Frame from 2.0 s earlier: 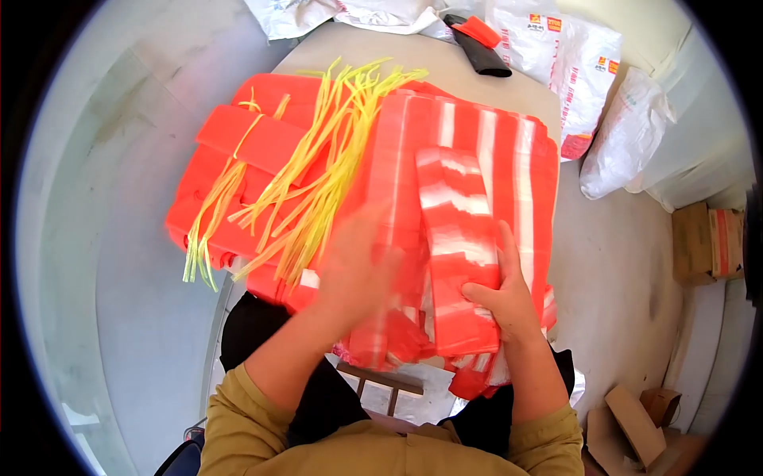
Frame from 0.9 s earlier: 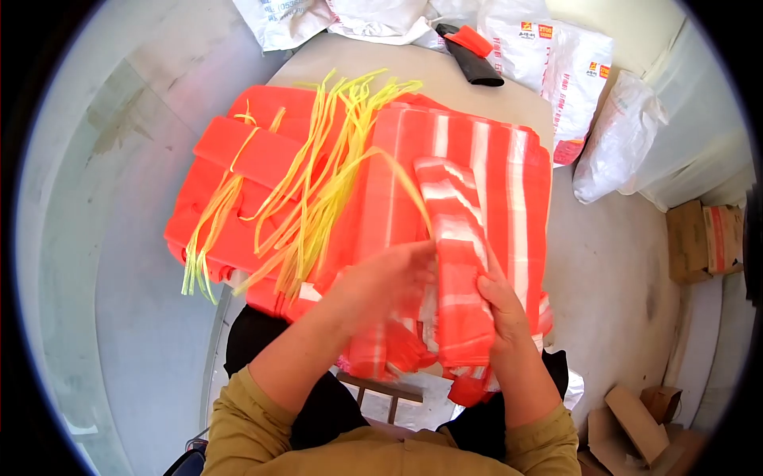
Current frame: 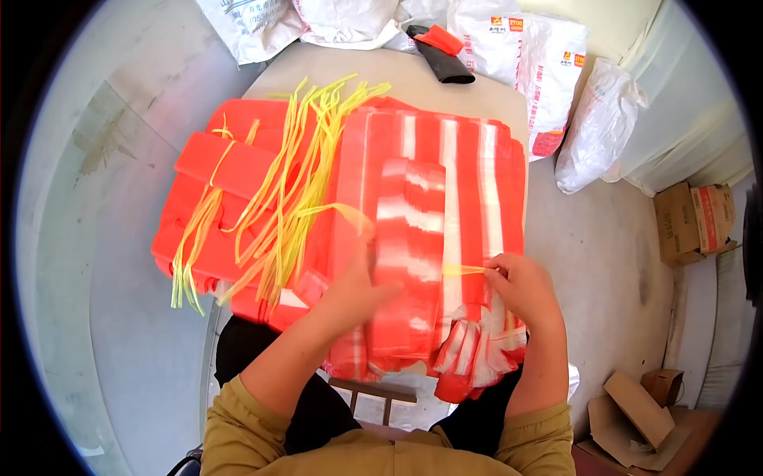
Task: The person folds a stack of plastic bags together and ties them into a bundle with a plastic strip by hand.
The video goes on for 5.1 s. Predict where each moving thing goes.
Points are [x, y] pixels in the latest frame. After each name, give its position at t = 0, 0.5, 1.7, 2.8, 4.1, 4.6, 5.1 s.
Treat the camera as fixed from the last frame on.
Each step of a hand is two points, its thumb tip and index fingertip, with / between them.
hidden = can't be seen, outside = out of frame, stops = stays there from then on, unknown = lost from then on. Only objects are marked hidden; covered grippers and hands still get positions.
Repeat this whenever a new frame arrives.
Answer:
folded red-and-white striped plastic bag bundle: [409, 262] [420, 274] [420, 275] [422, 276] [422, 266] [416, 272] [416, 269]
yellow plastic tie strip: [459, 270] [476, 267] [410, 255] [417, 264] [409, 260] [419, 267] [415, 257]
left hand: [392, 284]/[372, 229] [380, 281]/[387, 246] [401, 269]/[408, 264] [404, 256]/[407, 250] [414, 287]/[413, 278] [412, 273]/[413, 262] [405, 276]/[401, 274]
right hand: [488, 273]/[492, 267] [506, 248]/[491, 268] [435, 271]/[428, 264] [430, 269]/[434, 258] [416, 275]/[415, 272] [422, 272]/[421, 269] [424, 277]/[412, 264]

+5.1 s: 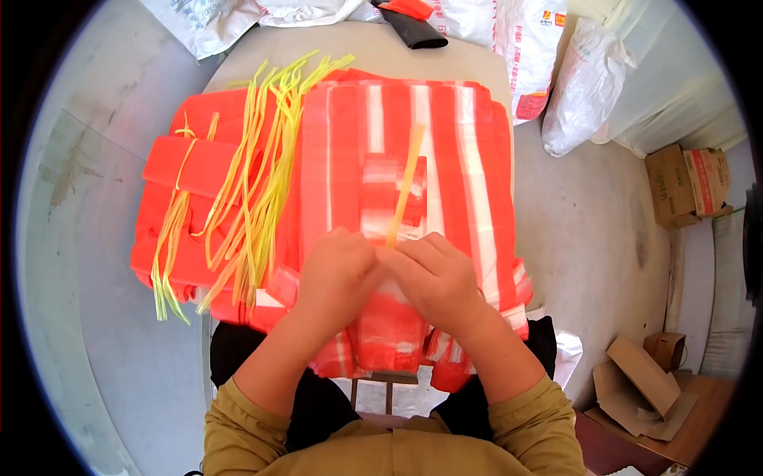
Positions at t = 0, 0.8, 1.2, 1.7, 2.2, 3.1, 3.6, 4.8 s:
folded red-and-white striped plastic bag bundle: [392, 256] [394, 259] [392, 261] [390, 265] [394, 268] [403, 268] [436, 250] [530, 350]
yellow plastic tie strip: [390, 243] [396, 258] [393, 264] [381, 248] [392, 260] [402, 250] [435, 234] [533, 330]
left hand: [382, 264]/[376, 263] [383, 262]/[379, 261] [351, 229]/[346, 214] [368, 278]/[366, 252] [382, 279]/[398, 266] [397, 282]/[384, 243] [417, 315]/[411, 280] [465, 453]/[488, 408]
right hand: [402, 265]/[386, 253] [399, 271]/[399, 244] [417, 278]/[419, 247] [445, 276]/[429, 225] [417, 270]/[423, 221] [433, 253]/[445, 210] [458, 234]/[476, 185] [541, 393]/[563, 333]

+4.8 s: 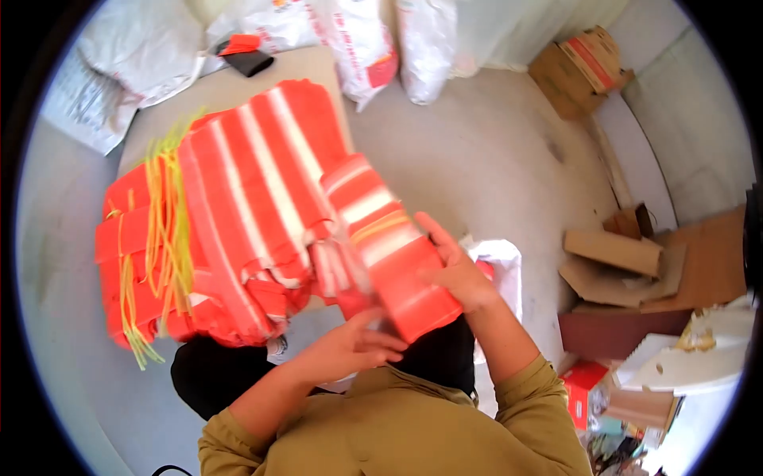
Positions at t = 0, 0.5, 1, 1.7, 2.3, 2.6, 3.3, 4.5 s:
folded red-and-white striped plastic bag bundle: [389, 244] [508, 316] [468, 310] [476, 291] [475, 293] [475, 292] [478, 282] hidden
yellow plastic tie strip: [380, 226] [508, 308] [467, 304] [477, 286] [476, 289] [476, 288] hidden hidden
red-and-white striped plastic bag bundle: [262, 190] [262, 190] [262, 190] [262, 190] [262, 190] [262, 190] [262, 190] [285, 194]
left hand: [382, 362]/[388, 315] [190, 320]/[204, 289] [159, 340]/[169, 305] [164, 330]/[177, 298] [164, 326]/[179, 296] [164, 327]/[178, 296] [159, 328]/[178, 297] [204, 273]/[207, 262]
right hand: [416, 275]/[414, 218] [514, 322]/[520, 301] [465, 329]/[465, 326] [455, 315]/[461, 309] [455, 318]/[458, 311] [451, 313]/[452, 312] [463, 306]/[462, 306] [282, 238]/[278, 240]

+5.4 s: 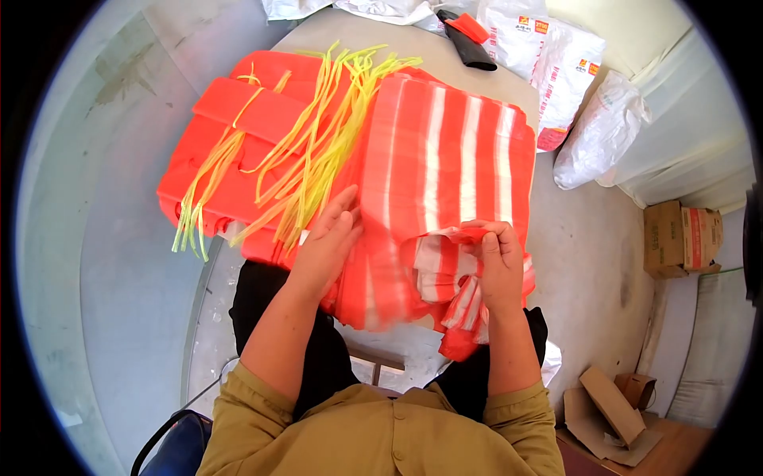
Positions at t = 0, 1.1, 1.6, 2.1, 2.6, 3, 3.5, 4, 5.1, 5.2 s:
left hand: [346, 210]/[353, 191] [449, 248]/[452, 212] [434, 274]/[452, 261] [439, 253]/[450, 244] [443, 250]/[452, 242] [442, 253]/[450, 246] [442, 257]/[452, 248] [433, 276]/[445, 265] [442, 259]/[452, 249] [444, 255]/[449, 245]
right hand: [485, 230]/[473, 228] [453, 290]/[453, 286] [455, 285]/[457, 281] [503, 268]/[503, 261] [493, 271]/[505, 247] [505, 281]/[518, 261] [509, 279]/[542, 271] [448, 271]/[463, 258] [462, 238]/[453, 221] [467, 236]/[456, 221]

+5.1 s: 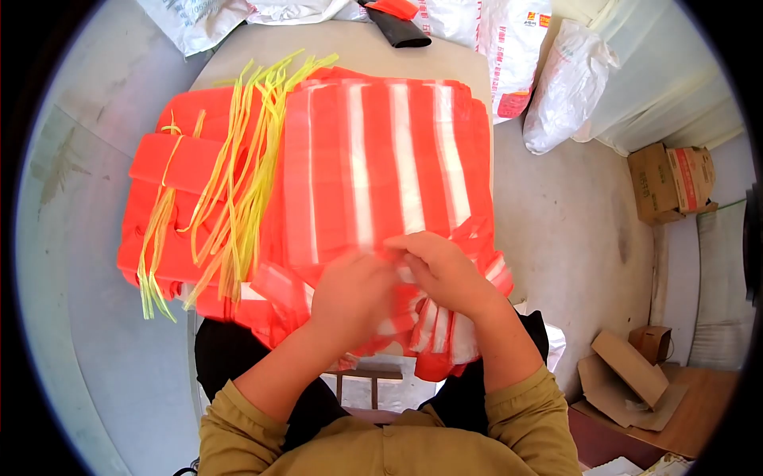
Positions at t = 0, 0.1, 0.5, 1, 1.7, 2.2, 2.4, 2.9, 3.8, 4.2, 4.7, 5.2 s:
red-and-white striped plastic bag bundle: [379, 184] [379, 185] [380, 182] [380, 181] [383, 199] [378, 197] [378, 195] [384, 199] [382, 193] [383, 191] [381, 207] [374, 222]
left hand: [385, 291]/[391, 279] [386, 285]/[388, 275] [387, 268]/[382, 257] [378, 286]/[384, 257] [336, 290]/[330, 263] [314, 249]/[296, 254] [312, 240]/[297, 245] [296, 235]/[282, 225] [292, 268]/[295, 222] [290, 261]/[298, 222] [275, 243]/[277, 234] [278, 221]/[275, 211]
right hand: [405, 262]/[390, 243] [411, 257]/[395, 242] [418, 292]/[407, 276] [417, 283]/[400, 261] [420, 283]/[415, 274] [435, 244]/[436, 213] [459, 260]/[460, 224] [470, 245]/[469, 232] [476, 255]/[463, 229] [483, 253]/[464, 226] [485, 243]/[483, 235] [465, 204]/[471, 194]

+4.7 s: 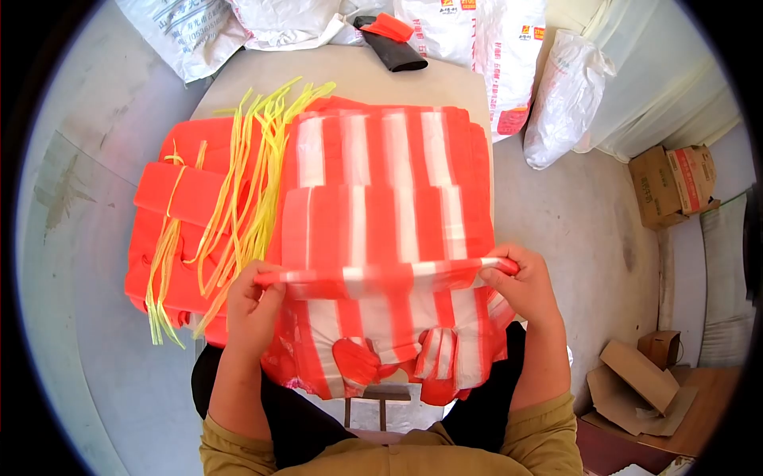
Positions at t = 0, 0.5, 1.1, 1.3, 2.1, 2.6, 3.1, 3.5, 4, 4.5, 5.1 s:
red-and-white striped plastic bag bundle: [381, 244] [376, 256] [376, 252] [377, 251] [375, 248] [369, 246] [398, 234] [366, 258] [376, 257] [374, 263] [378, 269]
left hand: [279, 280]/[281, 272] [281, 256]/[279, 246] [330, 307]/[338, 270] [317, 301]/[331, 265] [302, 257]/[284, 219] [341, 270]/[353, 237] [335, 282]/[343, 251] [368, 293]/[335, 231] [383, 317]/[360, 248] [259, 254]/[249, 233] [245, 243]/[274, 236]
right hand: [485, 273]/[483, 265] [465, 235]/[471, 223] [444, 287]/[428, 250] [449, 286]/[430, 248] [454, 237]/[467, 203] [410, 256]/[391, 233] [459, 223]/[475, 186] [385, 270]/[399, 216] [371, 280]/[401, 215] [369, 286]/[394, 216] [371, 277]/[408, 209]

